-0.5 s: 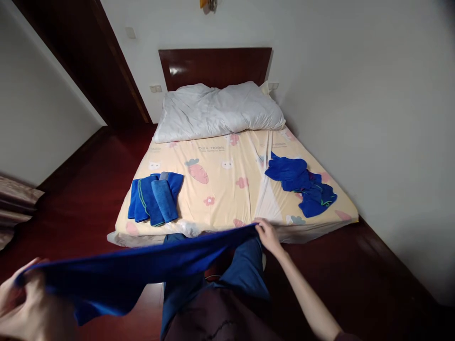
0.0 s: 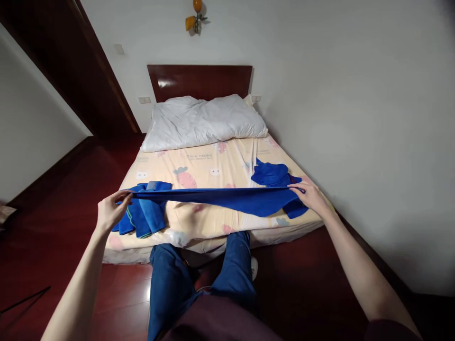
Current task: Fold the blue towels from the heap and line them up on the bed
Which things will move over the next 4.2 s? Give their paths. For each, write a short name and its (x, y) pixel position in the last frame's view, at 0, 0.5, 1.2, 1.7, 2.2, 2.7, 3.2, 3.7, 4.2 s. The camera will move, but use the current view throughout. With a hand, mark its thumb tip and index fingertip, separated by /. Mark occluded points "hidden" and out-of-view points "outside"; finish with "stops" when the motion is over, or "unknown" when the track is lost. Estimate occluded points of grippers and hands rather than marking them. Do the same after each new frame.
long blue towel: (217, 197) (220, 223) (218, 174) (224, 205) (225, 207) (222, 211) stops
left hand: (134, 195)/(132, 193) (137, 217)/(136, 218) (153, 181)/(154, 179) (174, 227)/(176, 225) (178, 225)/(180, 223) (165, 219)/(168, 207) (175, 215)/(173, 209) (173, 219)/(173, 216) (176, 195)/(177, 194)
right hand: (291, 188)/(288, 187) (309, 197)/(312, 197) (286, 173)/(284, 171) (276, 215)/(274, 216) (277, 220)/(274, 219) (273, 216)/(272, 213) (276, 203)/(273, 201) (266, 183)/(266, 182) (255, 185)/(256, 188)

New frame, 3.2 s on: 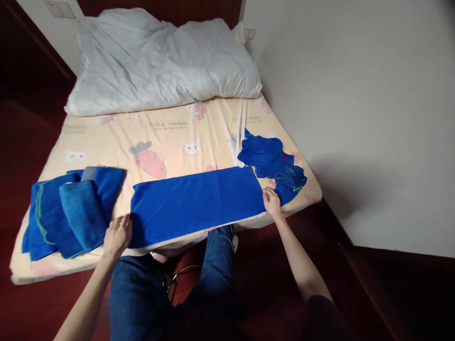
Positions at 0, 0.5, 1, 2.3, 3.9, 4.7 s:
left hand: (131, 223)/(129, 213) (128, 230)/(129, 222) (132, 191)/(133, 187) (148, 209)/(141, 197) (135, 288)/(117, 281) (186, 182)/(190, 181)
right hand: (264, 193)/(261, 189) (254, 166)/(254, 164) (240, 168)/(242, 171) (240, 181)/(243, 171) (200, 248)/(203, 232) (196, 241)/(200, 225)

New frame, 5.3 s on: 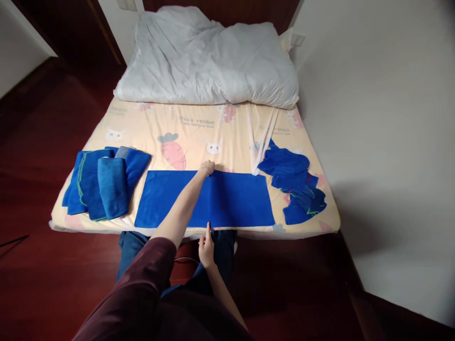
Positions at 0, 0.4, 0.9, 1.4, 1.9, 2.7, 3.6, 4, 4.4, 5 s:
long blue towel: (210, 199) (209, 199) (211, 199) (197, 184) (186, 205) (183, 249) (193, 152) (196, 194) (197, 194) (196, 199)
left hand: (217, 172)/(213, 169) (213, 170)/(213, 168) (209, 158)/(211, 159) (132, 135)/(131, 124) (87, 146)/(96, 131) (70, 215)/(96, 184) (134, 141)/(131, 125) (163, 214)/(163, 208) (160, 217)/(161, 216) (162, 219)/(162, 218)

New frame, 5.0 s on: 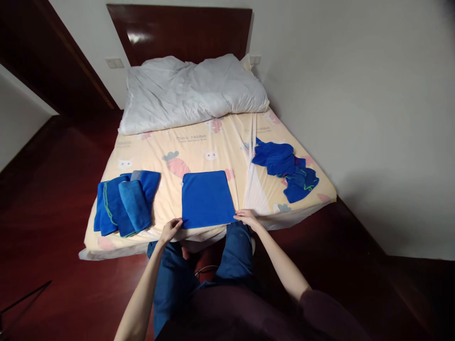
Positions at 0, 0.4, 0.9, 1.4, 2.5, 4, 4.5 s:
left hand: (184, 220)/(183, 221) (184, 185)/(183, 186) (185, 173)/(185, 173) (188, 174)/(187, 174) (201, 178)/(199, 170) (191, 224)/(198, 214) (184, 229)/(191, 218)
right hand: (233, 217)/(235, 214) (225, 183)/(226, 185) (223, 170)/(223, 173) (220, 171)/(222, 171) (212, 174)/(213, 166) (233, 215)/(226, 211) (239, 217)/(231, 211)

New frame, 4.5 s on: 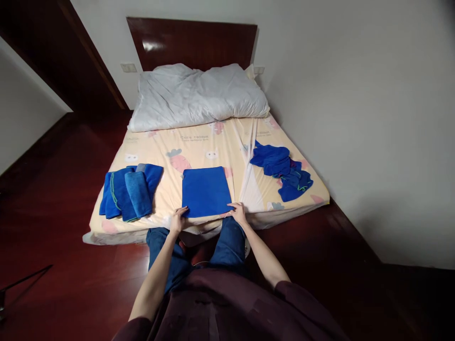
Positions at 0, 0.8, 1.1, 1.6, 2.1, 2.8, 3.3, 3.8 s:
left hand: (182, 217)/(189, 208) (182, 214)/(186, 212) (183, 213)/(186, 212) (183, 210)/(184, 213) (184, 207)/(184, 208) (187, 212)/(184, 203) (191, 211)/(194, 202) (186, 211)/(192, 203)

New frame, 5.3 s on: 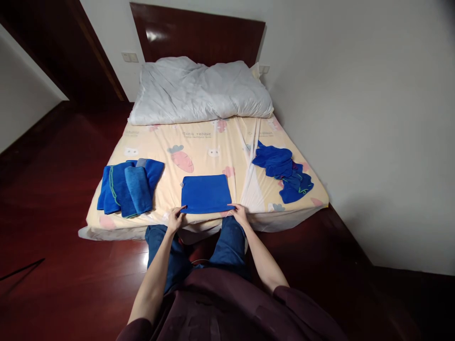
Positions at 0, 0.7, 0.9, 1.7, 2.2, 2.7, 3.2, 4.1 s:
left hand: (184, 212)/(186, 206) (182, 208)/(181, 208) (182, 208)/(178, 205) (186, 217)/(189, 211) (187, 213)/(193, 203) (183, 215)/(191, 205) (181, 226)/(189, 214) (182, 211)/(179, 208)
right hand: (232, 211)/(228, 205) (231, 204)/(231, 205) (231, 203)/(231, 203) (232, 206)/(232, 197) (226, 209)/(219, 200) (228, 208)/(220, 201) (230, 218)/(222, 210) (229, 204)/(229, 202)

